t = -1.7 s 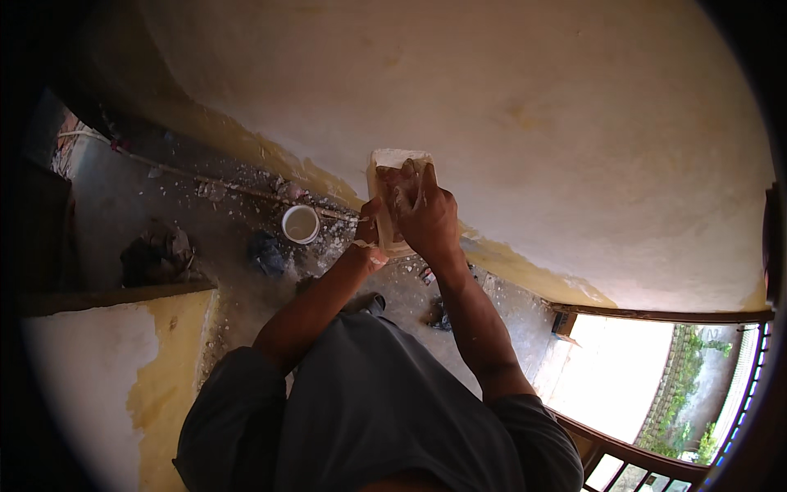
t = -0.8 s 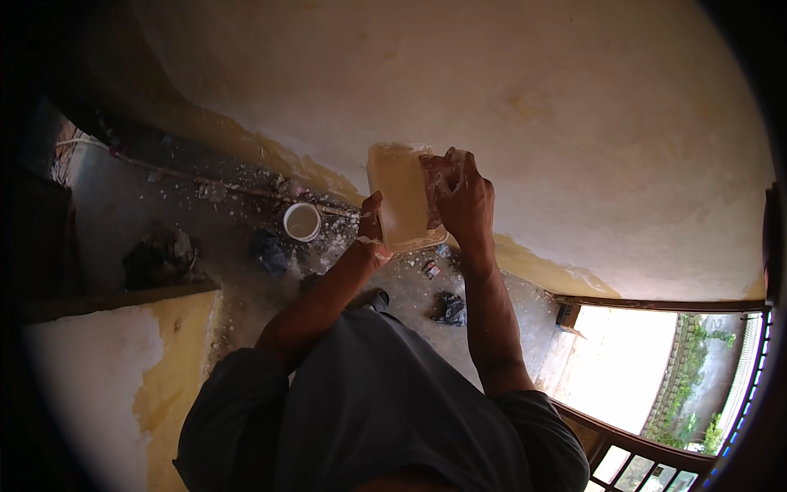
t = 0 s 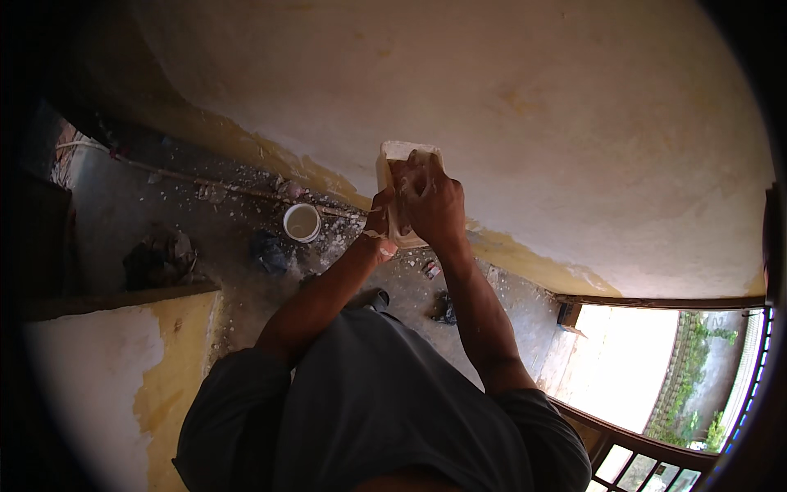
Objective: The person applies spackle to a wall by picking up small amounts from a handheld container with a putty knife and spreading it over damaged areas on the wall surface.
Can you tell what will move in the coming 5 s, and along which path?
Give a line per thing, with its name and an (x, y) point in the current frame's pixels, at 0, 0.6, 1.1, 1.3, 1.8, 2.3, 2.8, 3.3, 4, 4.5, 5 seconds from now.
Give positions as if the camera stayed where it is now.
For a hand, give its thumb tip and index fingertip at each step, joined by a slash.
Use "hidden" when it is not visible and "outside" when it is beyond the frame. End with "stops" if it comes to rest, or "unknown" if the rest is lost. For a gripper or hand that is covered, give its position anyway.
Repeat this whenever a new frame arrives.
rectangular plastic spackle tub: (405, 193) (406, 197) (410, 196) (406, 196) (405, 196) (409, 198) (420, 202) (381, 193) (364, 198) (364, 202) (367, 205)
red putty knife: (407, 191) (413, 190) (442, 185) (428, 190) (418, 190) (428, 190) (471, 212) (531, 208) (520, 196) (539, 217) (578, 177)
left hand: (393, 178)/(415, 170) (390, 183)/(414, 171) (382, 181)/(413, 179) (374, 176)/(414, 175) (374, 174)/(411, 166) (379, 177)/(414, 171) (393, 181)/(425, 179) (360, 186)/(386, 175) (344, 196)/(369, 182) stops
right hand: (407, 176)/(418, 166) (414, 177)/(422, 166) (445, 170)/(451, 163) (433, 174)/(440, 167) (420, 174)/(427, 163) (433, 175)/(445, 162) (489, 204)/(492, 197) (543, 214)/(542, 212) (524, 192)/(525, 192) (537, 214)/(540, 218) (588, 183)/(591, 179)

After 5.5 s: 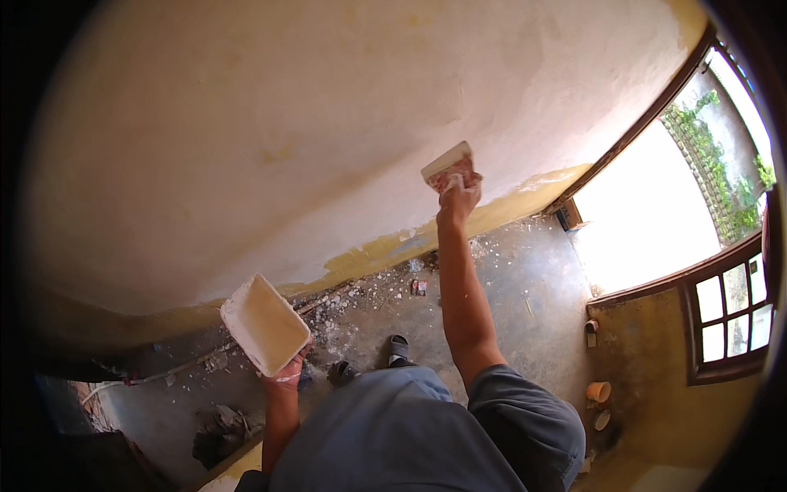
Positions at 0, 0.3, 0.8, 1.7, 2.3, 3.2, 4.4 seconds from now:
red putty knife: (450, 169) (470, 111) (387, 126) (355, 149) (433, 157) (466, 116) (458, 167)
right hand: (453, 171)/(462, 162) (475, 105)/(490, 103) (376, 145)/(375, 128) (347, 171)/(347, 160) (438, 156)/(446, 153) (462, 128)/(465, 122) (467, 165)/(472, 164)

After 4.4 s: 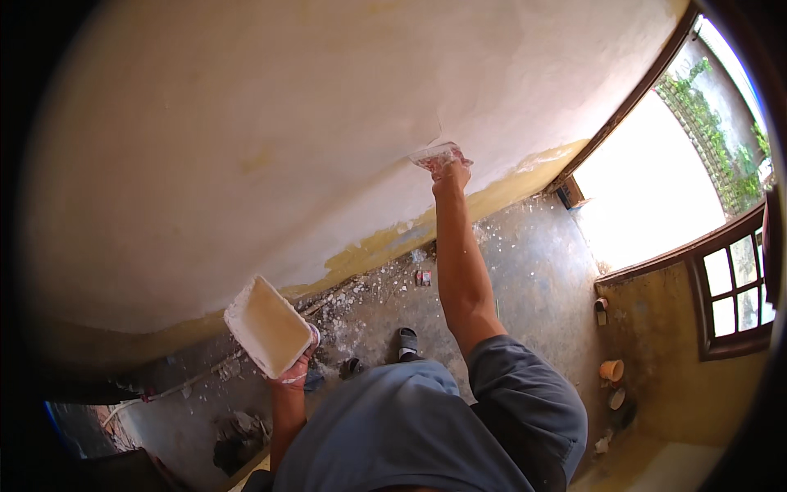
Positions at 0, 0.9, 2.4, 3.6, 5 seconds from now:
red putty knife: (439, 157) (351, 225) (451, 82) (447, 29) (430, 111)
right hand: (447, 155)/(453, 153) (359, 231)/(355, 221) (449, 100)/(456, 88) (450, 32)/(461, 8) (438, 101)/(440, 101)

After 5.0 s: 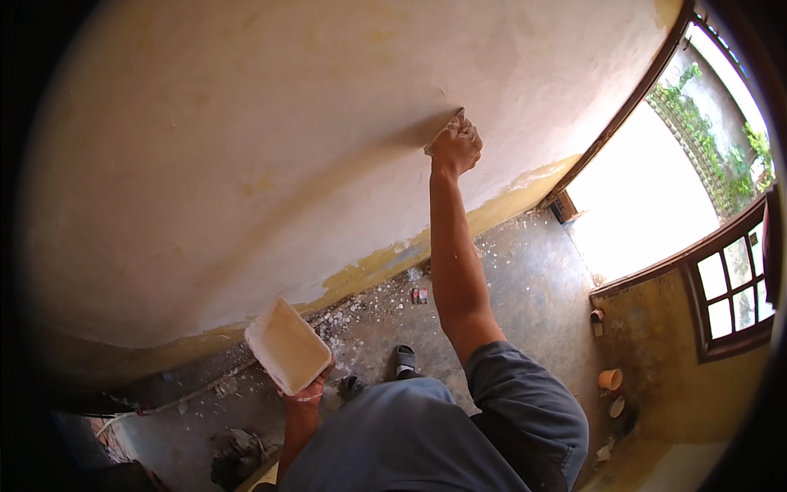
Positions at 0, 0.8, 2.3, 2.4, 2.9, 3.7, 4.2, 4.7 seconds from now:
rectangular plastic spackle tub: (288, 346) (283, 339) (288, 325) (283, 329) (287, 326) (293, 320) (255, 354) (251, 349)
red putty knife: (448, 130) (300, 322) (287, 323) (285, 322) (291, 320) (351, 265) (459, 160) (457, 162)
left hand: (265, 359)/(288, 331) (256, 340)/(274, 310) (257, 329)/(273, 304) (254, 332)/(266, 305) (258, 329)/(273, 303) (271, 329)/(285, 304) (239, 368)/(249, 339) (232, 367)/(246, 334)
right hand: (456, 121)/(457, 121) (301, 298)/(305, 290) (271, 308)/(278, 293) (269, 310)/(276, 294) (281, 296)/(292, 288) (359, 246)/(361, 249) (464, 169)/(470, 158) (465, 160)/(466, 158)

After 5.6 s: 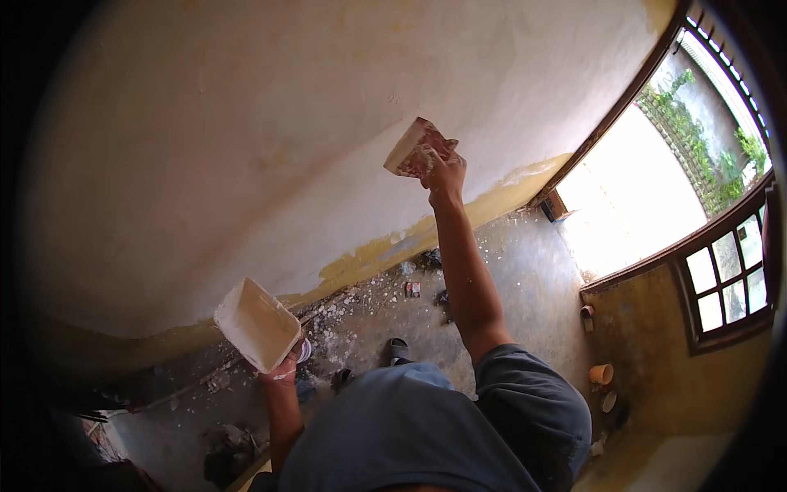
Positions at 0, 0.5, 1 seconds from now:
red putty knife: (417, 150) (464, 145) (466, 95)
right hand: (427, 145)/(428, 142) (471, 144)/(471, 137) (470, 94)/(476, 91)

